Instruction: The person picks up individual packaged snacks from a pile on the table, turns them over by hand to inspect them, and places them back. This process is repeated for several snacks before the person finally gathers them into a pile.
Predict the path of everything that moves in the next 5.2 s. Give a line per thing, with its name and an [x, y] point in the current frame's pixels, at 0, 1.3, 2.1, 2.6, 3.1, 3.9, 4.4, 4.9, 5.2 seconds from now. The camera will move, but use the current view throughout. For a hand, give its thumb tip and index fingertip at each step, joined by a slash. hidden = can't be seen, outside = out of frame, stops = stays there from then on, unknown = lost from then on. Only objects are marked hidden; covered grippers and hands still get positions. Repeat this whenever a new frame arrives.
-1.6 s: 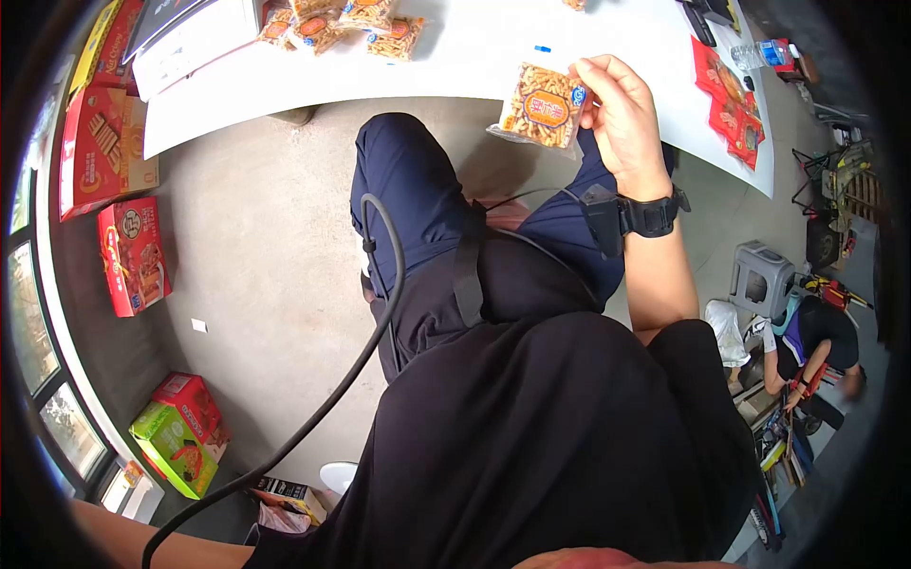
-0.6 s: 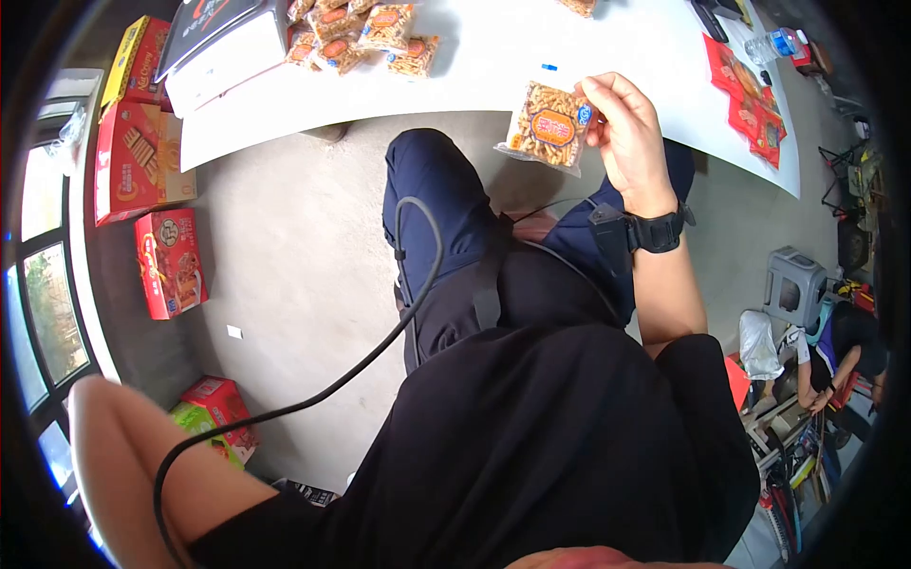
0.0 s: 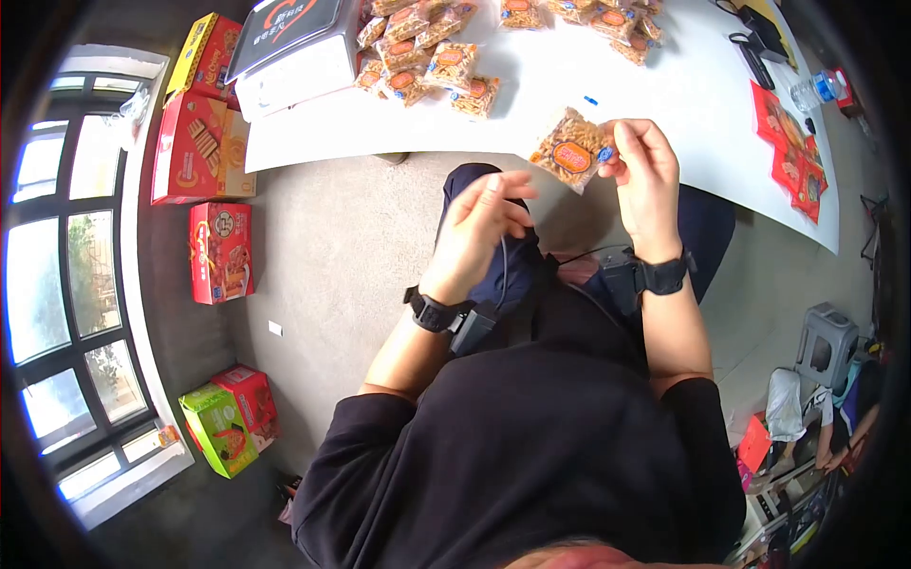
clear-wrapped snack pack: [572, 149] [562, 122] [399, 1] outside stops
clear-wrapped snack pack: hidden hidden [614, 15] [614, 12] [571, 67] [586, 187] [587, 200] [578, 182] [551, 138]
left hand: [491, 176]/[527, 177] [555, 138]/[533, 99] [400, 8]/[383, 3] [425, 17]/[412, 10] [539, 80]/[555, 59] [578, 196]/[581, 145] [568, 173]/[586, 158] [531, 146]/[557, 144] [492, 128]/[512, 116]
right hand: [624, 125]/[612, 129] [600, 135]/[570, 104] [628, 28]/[637, 11] [615, 5]/outside [587, 102]/[600, 68] [626, 154]/[626, 165] [626, 157]/[627, 172] [635, 145]/[625, 144] [597, 167]/[597, 171]

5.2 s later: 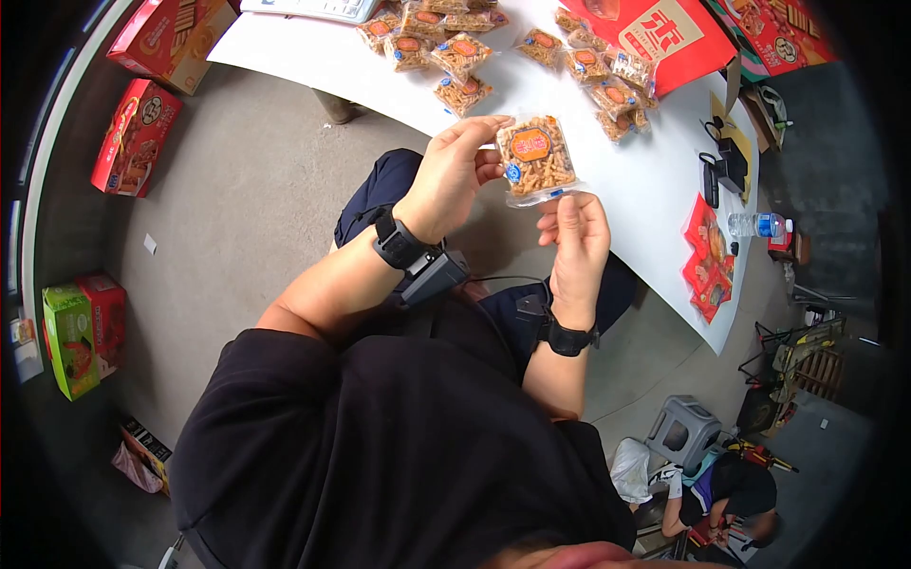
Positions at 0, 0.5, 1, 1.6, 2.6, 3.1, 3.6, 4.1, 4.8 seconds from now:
clear-wrapped snack pack: [535, 156] [546, 167] [539, 194] [529, 188] [504, 171] [545, 162] [541, 139] [519, 52] [526, 62]
left hand: [491, 123]/[510, 122] [502, 148]/[516, 148] [552, 189]/[559, 164] [516, 147]/[521, 150] [488, 108]/[542, 110] [499, 122]/[532, 127] [530, 139]/[526, 112] [512, 50]/[514, 25] [525, 90]/[534, 61]
right hand: [564, 197]/[559, 201] [573, 196]/[574, 205] [563, 194]/[571, 197] [585, 178]/[583, 168] [502, 208]/[513, 184] [554, 185]/[569, 166] [547, 164]/[559, 154] [626, 127]/[642, 130] [630, 107]/[647, 120]

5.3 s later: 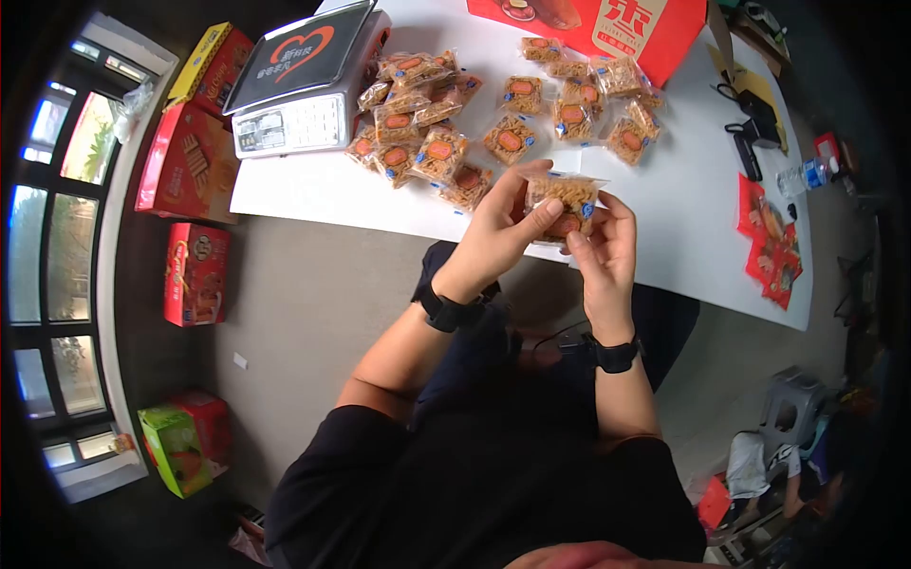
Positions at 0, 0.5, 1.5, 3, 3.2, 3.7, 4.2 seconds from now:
clear-wrapped snack pack: [559, 206] [544, 289] [532, 260] [514, 267] [542, 255] [549, 234] [544, 227]
left hand: [558, 204]/[550, 165] [546, 294]/[548, 255] [482, 242]/[502, 231] [460, 222]/[497, 211] [472, 226]/[510, 212] [529, 251]/[531, 207] [513, 224]/[519, 200]
right hand: [576, 230]/[599, 190] [580, 272]/[578, 274] [603, 270]/[589, 266] [537, 297]/[555, 264] [574, 271]/[569, 249] [571, 261]/[575, 232] [583, 224]/[579, 208]

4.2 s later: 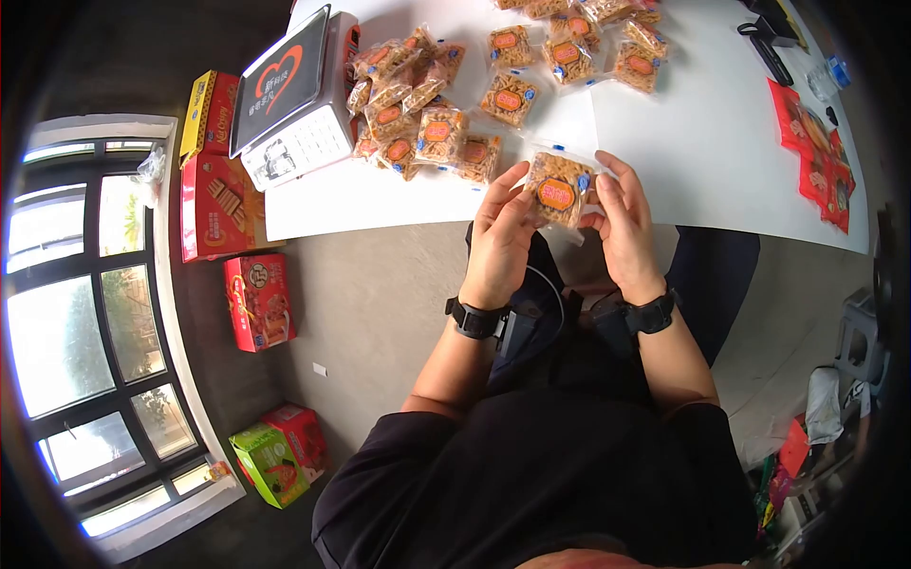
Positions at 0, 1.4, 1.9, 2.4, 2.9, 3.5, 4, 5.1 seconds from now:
clear-wrapped snack pack: [558, 189] [540, 223] [554, 175] [508, 93] [507, 90] [497, 87] stops
clear-wrapped snack pack: [510, 47] [510, 47] [510, 47] [508, 47] [509, 46] [599, 99] [571, 190] [581, 223]
left hand: [524, 193]/[526, 165] [468, 211]/[510, 175] [578, 207]/[519, 135] [525, 114]/[513, 71] [524, 117]/[521, 74] [537, 92]/[531, 78] [568, 212]/[539, 156] [510, 214]/[538, 212]
right hand: [600, 177]/[596, 156] [554, 254]/[559, 216] [546, 230]/[555, 181] [520, 54]/[498, 23] [515, 50]/[501, 23] [647, 109]/[626, 51] [637, 250]/[624, 159] [640, 226]/[627, 221]

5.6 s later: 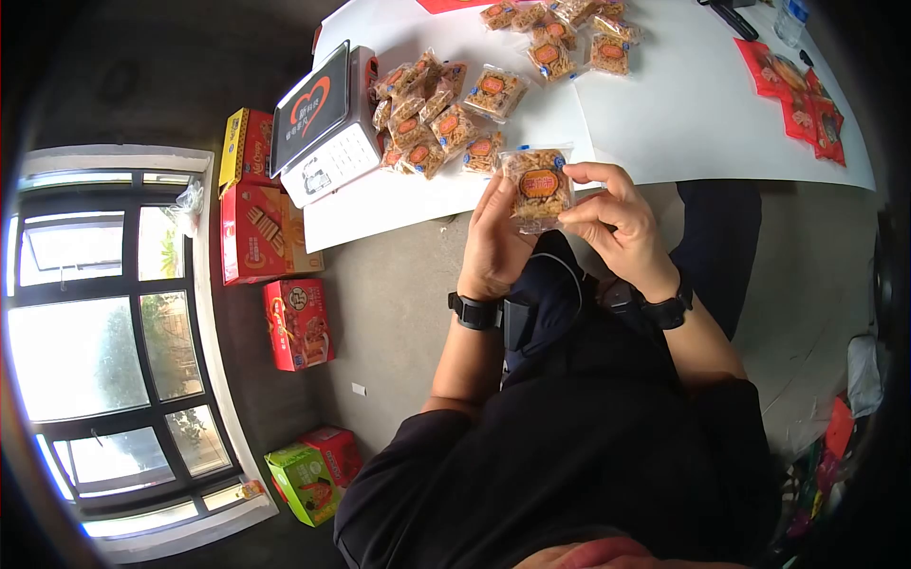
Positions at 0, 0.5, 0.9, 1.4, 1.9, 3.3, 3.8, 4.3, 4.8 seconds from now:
clear-wrapped snack pack: [538, 186] [531, 183] [565, 203] [572, 217] [577, 217] [536, 177] [521, 174] [517, 195] [513, 173]
left hand: [504, 178]/[533, 158] [513, 189]/[510, 149] [546, 208]/[548, 168] [550, 221]/[554, 179] [560, 212]/[562, 186] [503, 174]/[523, 159] [497, 172]/[516, 157] [497, 174]/[523, 154] [522, 179]/[525, 151]
right hand: [568, 225]/[568, 216] [581, 212]/[585, 199] [595, 174]/[590, 170] [596, 180]/[596, 185] [606, 177]/[605, 190] [574, 178]/[571, 164] [549, 186]/[553, 156] [548, 206]/[538, 168] [557, 165]/[558, 147]

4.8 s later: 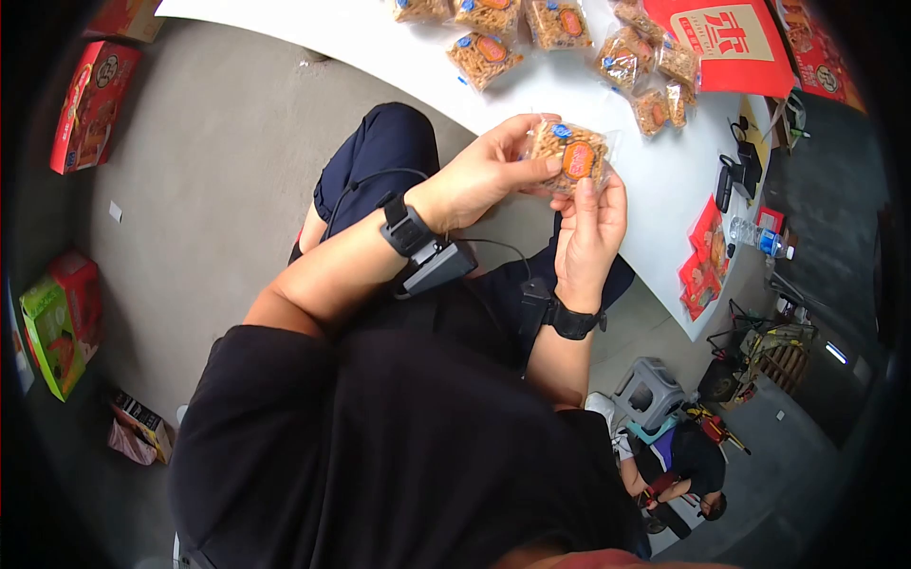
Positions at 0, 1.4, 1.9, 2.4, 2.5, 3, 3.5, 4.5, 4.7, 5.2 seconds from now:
clear-wrapped snack pack: [568, 155] outside stops
clear-wrapped snack pack: [623, 60] [631, 109] [575, 227] [557, 268] [562, 269] [618, 225] [602, 203] [552, 266] [577, 231] [567, 192]
left hand: [560, 161]/[565, 124] [611, 100]/[587, 43] [584, 196]/[586, 194] [578, 220]/[583, 223] [575, 210]/[581, 224] [580, 235]/[584, 217] [562, 180]/[560, 180] [576, 203]/[580, 192] [567, 168]/[572, 162] [530, 115]/[594, 149]
right hand: [590, 179]/[595, 158] [624, 116]/[645, 108] [589, 236]/[605, 202] [612, 248]/[606, 256] [621, 251]/[611, 258] [655, 256]/[643, 253] [622, 255]/[624, 247] [612, 243]/[601, 242] [636, 245]/[624, 238] [570, 249]/[580, 247]

